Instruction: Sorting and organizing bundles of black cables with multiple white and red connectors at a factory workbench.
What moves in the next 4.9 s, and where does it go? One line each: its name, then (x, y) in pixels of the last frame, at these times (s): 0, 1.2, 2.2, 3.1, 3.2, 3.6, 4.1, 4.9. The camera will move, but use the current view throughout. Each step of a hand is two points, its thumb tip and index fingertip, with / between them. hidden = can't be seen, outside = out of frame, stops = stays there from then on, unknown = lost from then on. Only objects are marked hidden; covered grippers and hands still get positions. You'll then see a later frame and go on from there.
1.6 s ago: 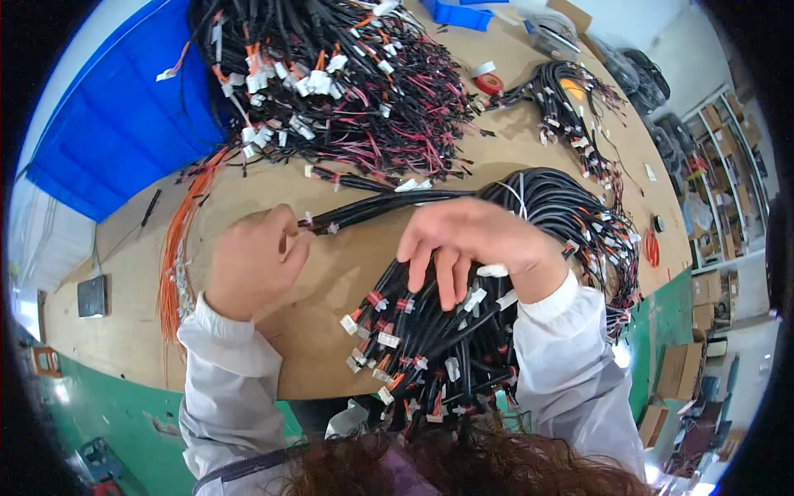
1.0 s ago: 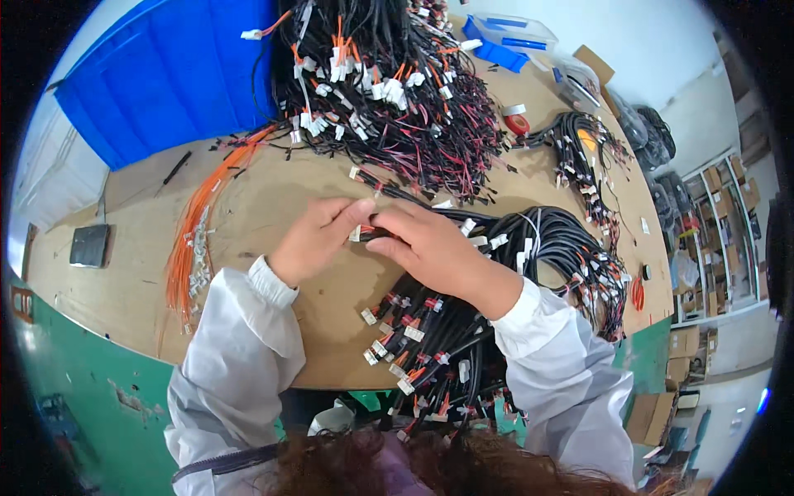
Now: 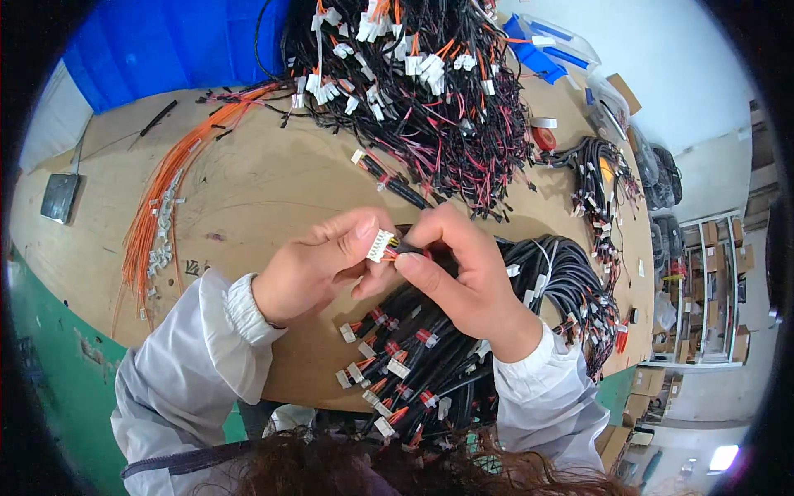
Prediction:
black cable with white connector: (408, 250) (408, 225) (412, 201) (414, 210) (414, 209) (411, 212) (406, 311) hidden
black cable with white connector: (427, 248) (427, 248) (427, 248) (427, 248) (427, 248) (427, 248) (427, 248) (416, 279)
left hand: (364, 213)/(393, 248) (362, 189)/(361, 212) (341, 167)/(344, 200) (340, 163)/(329, 205) (333, 160)/(326, 203) (330, 162)/(324, 205) (354, 342)/(350, 332) (373, 230)/(392, 261)
right hand: (399, 267)/(415, 257) (444, 261)/(460, 204) (458, 227)/(470, 212) (442, 266)/(451, 260) (442, 265)/(457, 264) (436, 277)/(452, 273) (429, 264)/(422, 262) (389, 303)/(400, 271)

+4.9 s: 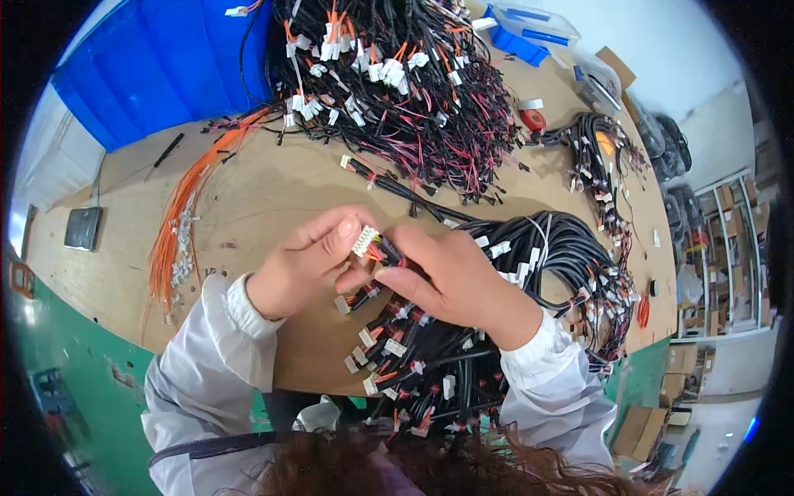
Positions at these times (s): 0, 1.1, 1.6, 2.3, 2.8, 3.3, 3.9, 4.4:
black cable with white connector: (390, 254) (395, 276) (397, 276) (399, 260) (413, 253) (403, 240) (389, 206) (386, 188)
left hand: (349, 217)/(374, 244) (361, 236)/(364, 291) (358, 240)/(371, 288) (365, 243)/(361, 254) (385, 256)/(387, 256) (383, 254)/(373, 241) (322, 198)/(327, 201) (311, 157)/(328, 176)
right hand: (377, 284)/(387, 255) (382, 299)/(395, 270) (382, 298)/(396, 274) (386, 278)/(401, 263) (409, 261)/(403, 272) (391, 256)/(400, 241) (464, 197)/(461, 194) (439, 229)/(428, 179)

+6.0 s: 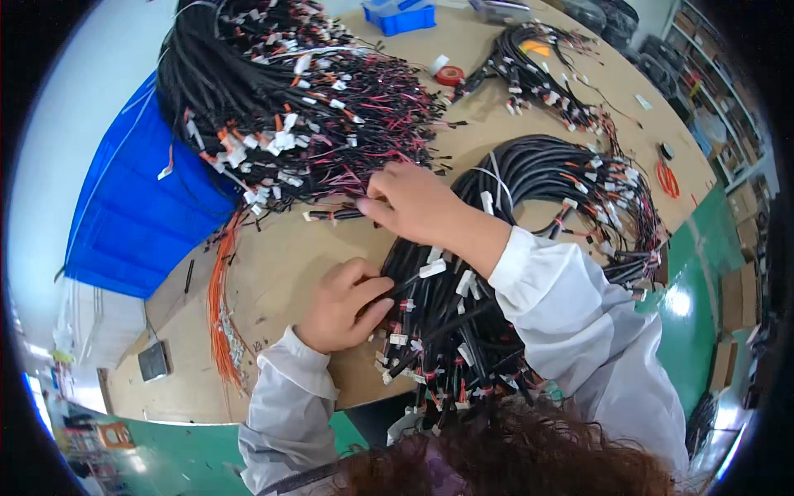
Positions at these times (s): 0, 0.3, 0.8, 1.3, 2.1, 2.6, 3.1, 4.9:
black cable with white connector: (399, 286) (368, 295) hidden hidden hidden hidden hidden hidden
black cable with white connector: (351, 213) (352, 224) (352, 249) (357, 264) (356, 265) (361, 258) (354, 240) (342, 232)
left hand: (382, 302)/(385, 285) (294, 241)/(292, 238) (313, 257)/(338, 270) (320, 264)/(343, 280) (321, 263)/(343, 289) (333, 262)/(352, 276) (340, 256)/(337, 260) (293, 240)/(310, 256)
right hand: (357, 215)/(374, 203) (378, 230)/(373, 212) (350, 263)/(359, 252) (354, 274)/(368, 264) (352, 276)/(368, 267) (354, 273)/(367, 270) (352, 260)/(352, 248) (368, 226)/(331, 210)

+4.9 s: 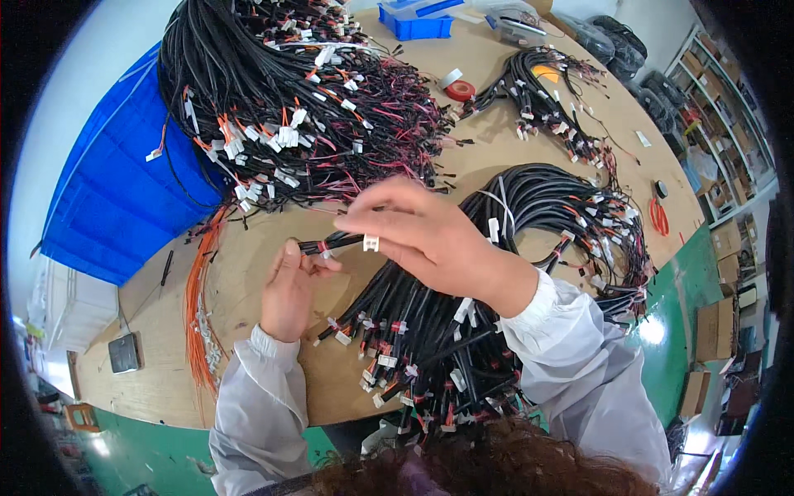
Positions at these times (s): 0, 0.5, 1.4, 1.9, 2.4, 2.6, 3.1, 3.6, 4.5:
black cable with white connector: (344, 241) (343, 242) (372, 273) hidden hidden hidden hidden hidden hidden
left hand: (288, 242)/(305, 262) (286, 246)/(308, 249) (354, 309)/(344, 296) (345, 274)/(349, 248) (362, 280)/(356, 256) (358, 254)/(350, 238) (346, 264)/(339, 241) (343, 271)/(339, 247) (349, 266)/(340, 244)
right hand: (379, 241)/(345, 219) (379, 245)/(346, 227) (383, 238)/(381, 229) (597, 282)/(593, 265) (523, 336)/(535, 292) (504, 342)/(516, 299) (631, 181)/(631, 182) (606, 166)/(614, 181) (613, 177)/(606, 182)

